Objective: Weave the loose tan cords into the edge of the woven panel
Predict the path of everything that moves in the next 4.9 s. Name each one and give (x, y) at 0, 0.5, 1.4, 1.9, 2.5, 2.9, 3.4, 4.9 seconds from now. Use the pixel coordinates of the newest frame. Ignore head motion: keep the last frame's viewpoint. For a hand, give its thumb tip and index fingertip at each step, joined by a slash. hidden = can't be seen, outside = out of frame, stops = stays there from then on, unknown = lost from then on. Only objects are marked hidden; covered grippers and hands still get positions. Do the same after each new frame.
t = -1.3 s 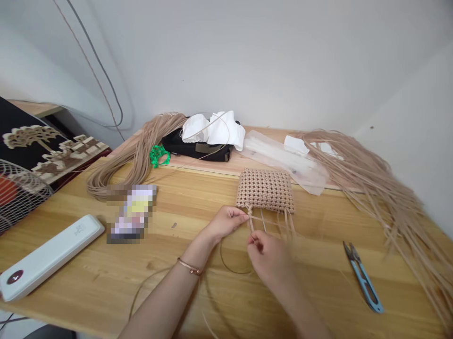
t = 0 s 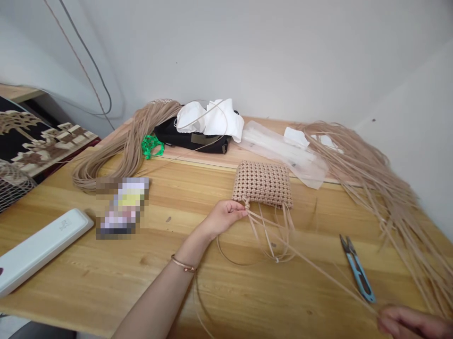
long tan weaving cord: (308, 261) (262, 265) (257, 247) (258, 254) (308, 263) (270, 307) (248, 252) (205, 230)
left hand: (251, 213)/(247, 218) (251, 213)/(247, 219) (248, 218)/(253, 222) (251, 206)/(250, 214) (248, 207)/(243, 210) (250, 209)/(243, 210) (246, 210)/(243, 210) (170, 267)/(174, 264)

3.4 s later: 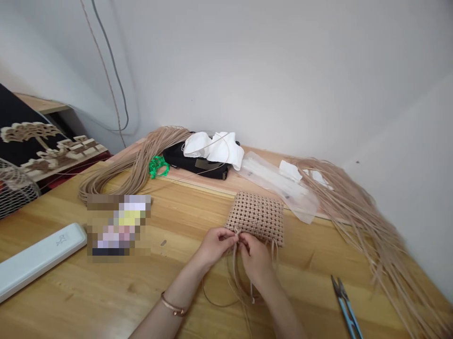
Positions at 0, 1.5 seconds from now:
long tan weaving cord: (239, 287) (199, 258)
left hand: (241, 241)/(238, 240) (159, 298)/(162, 295)

